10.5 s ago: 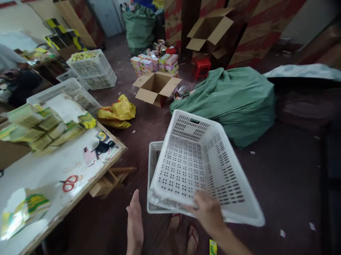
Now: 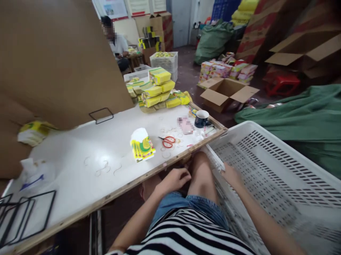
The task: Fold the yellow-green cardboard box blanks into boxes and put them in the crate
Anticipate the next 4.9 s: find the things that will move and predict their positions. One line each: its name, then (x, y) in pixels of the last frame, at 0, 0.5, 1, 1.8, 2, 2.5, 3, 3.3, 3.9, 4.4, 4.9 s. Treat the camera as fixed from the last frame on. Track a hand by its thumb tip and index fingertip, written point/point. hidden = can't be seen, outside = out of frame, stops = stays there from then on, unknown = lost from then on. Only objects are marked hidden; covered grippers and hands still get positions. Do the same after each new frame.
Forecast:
large white plastic crate: (277, 188) (277, 188) (283, 192) stops
yellow-green cardboard box blank: (142, 145) (140, 144) (189, 155) (182, 171) (181, 168) (181, 165) (185, 160) (188, 172) (186, 167) stops
left hand: (189, 178)/(190, 179) (147, 158)/(148, 154) (188, 188)/(196, 181) (179, 164)/(184, 161) (178, 161)/(182, 157) (180, 157)/(182, 154) (184, 161)/(177, 147) (186, 168)/(184, 158) (186, 163)/(185, 153) (188, 162)/(186, 151) (189, 161)/(186, 151)
right hand: (222, 170)/(222, 167) (220, 168)/(221, 164) (191, 160)/(186, 162) (185, 167)/(180, 168) (183, 166)/(182, 167) (184, 164)/(182, 167) (190, 157)/(190, 148) (191, 158)/(188, 161) (191, 159)/(187, 154) (190, 161)/(189, 153) (193, 157)/(189, 152)

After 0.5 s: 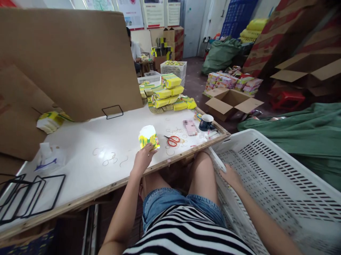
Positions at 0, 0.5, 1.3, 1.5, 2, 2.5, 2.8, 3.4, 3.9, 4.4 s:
large white plastic crate: (277, 193) (282, 197) stops
yellow-green cardboard box blank: (149, 138) (193, 150) (185, 165) (185, 163) (184, 161) (188, 157) (190, 167) stops
left hand: (154, 150)/(155, 147) (191, 176)/(199, 169) (185, 155)/(189, 154) (184, 153)/(188, 151) (186, 150)/(187, 149) (189, 155)/(183, 142) (191, 160)/(189, 152) (190, 157)/(190, 149) (193, 156)/(191, 147) (193, 155)/(191, 147)
right hand: (221, 169)/(223, 167) (195, 152)/(191, 155) (190, 159)/(185, 161) (188, 158)/(186, 161) (188, 157)/(187, 161) (194, 152)/(195, 145) (196, 153)/(193, 156) (195, 154)/(192, 150) (194, 156)/(193, 150) (197, 153)/(194, 148)

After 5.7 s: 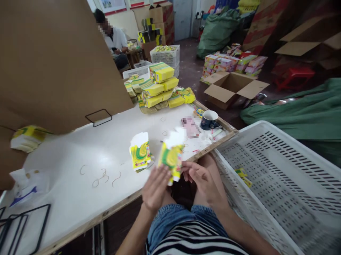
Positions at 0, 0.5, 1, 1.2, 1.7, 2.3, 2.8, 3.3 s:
yellow-green cardboard box blank: (172, 157) (187, 176) (191, 167) (193, 170) (197, 180) (195, 179) (199, 179) (269, 161)
left hand: (162, 183)/(169, 174) (180, 173)/(190, 170) (188, 169)/(184, 161) (191, 173)/(180, 156) (196, 182)/(189, 161) (195, 178)/(193, 163) (198, 176)/(194, 163) (151, 166)/(148, 155)
right hand: (186, 169)/(180, 168) (192, 172)/(191, 173) (194, 170)/(195, 174) (195, 172)/(196, 160) (200, 167)/(197, 161) (198, 172)/(195, 164) (200, 169)/(195, 163) (224, 160)/(224, 154)

